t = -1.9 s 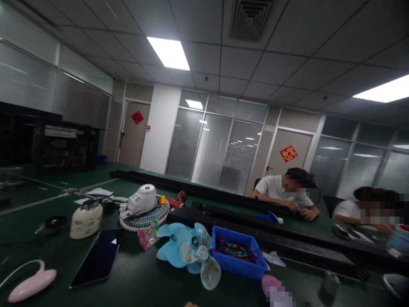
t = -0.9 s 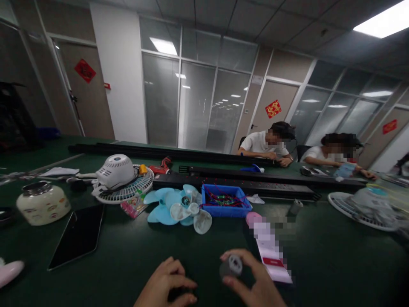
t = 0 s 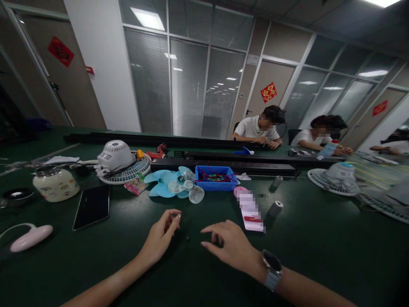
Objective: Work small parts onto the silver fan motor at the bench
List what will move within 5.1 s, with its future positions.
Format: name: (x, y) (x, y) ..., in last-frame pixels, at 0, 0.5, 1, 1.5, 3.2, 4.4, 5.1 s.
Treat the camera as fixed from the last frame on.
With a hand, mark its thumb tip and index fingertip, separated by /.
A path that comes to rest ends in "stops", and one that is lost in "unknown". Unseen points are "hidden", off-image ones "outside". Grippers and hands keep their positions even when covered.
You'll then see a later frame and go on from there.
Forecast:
silver cylindrical fan motor: (274, 211) (274, 211) (274, 211) (282, 211) (196, 245) (268, 209) (268, 209)
small black ring part: (188, 239) hidden hidden hidden (192, 224) (188, 238) hidden
left hand: (179, 218)/(181, 214) (180, 218)/(182, 215) (181, 219)/(181, 217) (182, 220)/(182, 218) (188, 227)/(191, 228) (184, 224)/(186, 227) (181, 225)/(185, 227)
right hand: (209, 245)/(206, 229) (233, 215)/(231, 212) (283, 205)/(280, 203) (274, 210)/(278, 202) (192, 262)/(190, 242) (244, 228)/(242, 212) unknown

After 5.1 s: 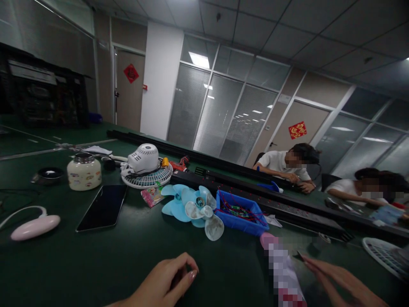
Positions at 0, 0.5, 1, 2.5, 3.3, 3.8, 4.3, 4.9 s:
silver cylindrical fan motor: (321, 290) (321, 290) (321, 290) (223, 294) (225, 294) (328, 292) (319, 294) (319, 294)
left hand: (197, 274)/(199, 277) (199, 276)/(201, 277) (200, 278)/(200, 277) (225, 289)/(230, 287) (208, 295)/(208, 295) (209, 297)/(208, 295) (206, 263)/(208, 261) (199, 272)/(195, 261)

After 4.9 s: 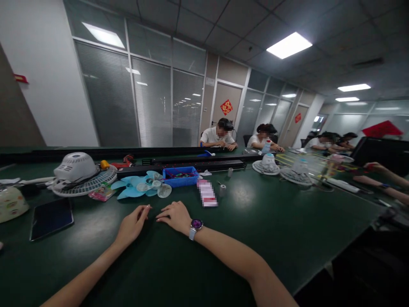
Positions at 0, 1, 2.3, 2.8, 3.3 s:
left hand: (150, 207)/(151, 208) (149, 211)/(151, 213) (72, 205)/(45, 207) unknown
right hand: (157, 221)/(157, 218) (222, 184)/(222, 184) (222, 186)/(223, 186) stops

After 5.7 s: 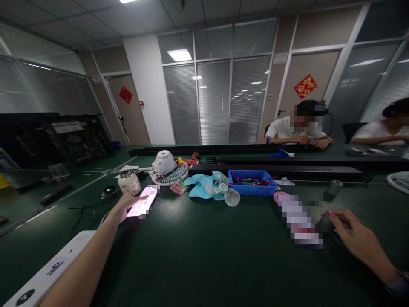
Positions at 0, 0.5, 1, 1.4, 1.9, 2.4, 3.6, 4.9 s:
silver cylindrical fan motor: (325, 223) (325, 223) (328, 223) (335, 221) (263, 227) (246, 235) (340, 224) (336, 228)
left hand: (146, 197)/(135, 194) (158, 195)/(135, 187) (158, 193)/(135, 187) (195, 207)/(187, 197) (221, 226)/(218, 211) (243, 230)/(247, 225) (233, 237)/(232, 235) (218, 223)/(223, 224)
right hand: (330, 219)/(328, 216) (329, 217)/(328, 215) (328, 217)/(326, 214) (324, 221)/(327, 212) (263, 233)/(260, 212) (241, 245)/(239, 231) (331, 222)/(334, 216) (343, 218)/(338, 215)

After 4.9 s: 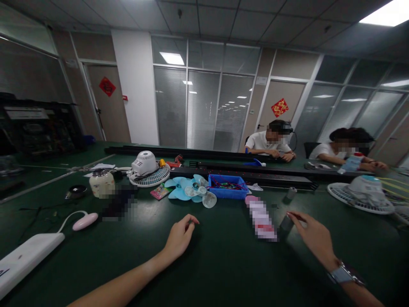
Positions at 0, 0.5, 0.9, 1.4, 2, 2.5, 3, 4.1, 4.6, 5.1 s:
silver cylindrical fan motor: (286, 225) (286, 225) (272, 221) (255, 216) (213, 229) (213, 230) (279, 210) hidden (285, 219) (285, 219)
left hand: (193, 223)/(198, 224) (196, 225)/(201, 227) (196, 226)/(202, 226) (204, 225)/(205, 224) (214, 225)/(214, 225) (206, 221)/(206, 223) (206, 232)/(208, 231) (197, 213)/(202, 219) stops

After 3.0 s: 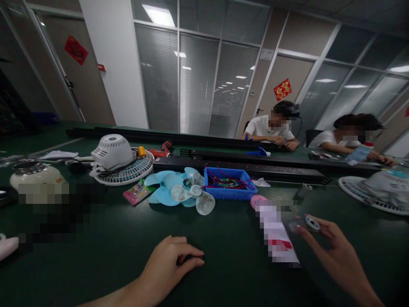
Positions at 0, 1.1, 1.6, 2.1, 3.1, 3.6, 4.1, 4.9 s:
silver cylindrical fan motor: (305, 224) hidden (308, 232) (308, 232) (231, 257) (213, 267) (224, 257) (305, 230)
left hand: (201, 261)/(203, 255) (188, 235)/(195, 239) (189, 237)/(195, 242) (190, 237)/(196, 241) (198, 261)/(203, 242) (213, 265)/(219, 257) (199, 258)/(203, 255) (187, 235)/(187, 249)
right hand: (297, 232)/(301, 221) (275, 222)/(269, 216) (317, 229)/(314, 224) (319, 229)/(318, 228) (231, 268)/(231, 249) (208, 279)/(212, 242) (226, 264)/(222, 234) (265, 241)/(260, 223)

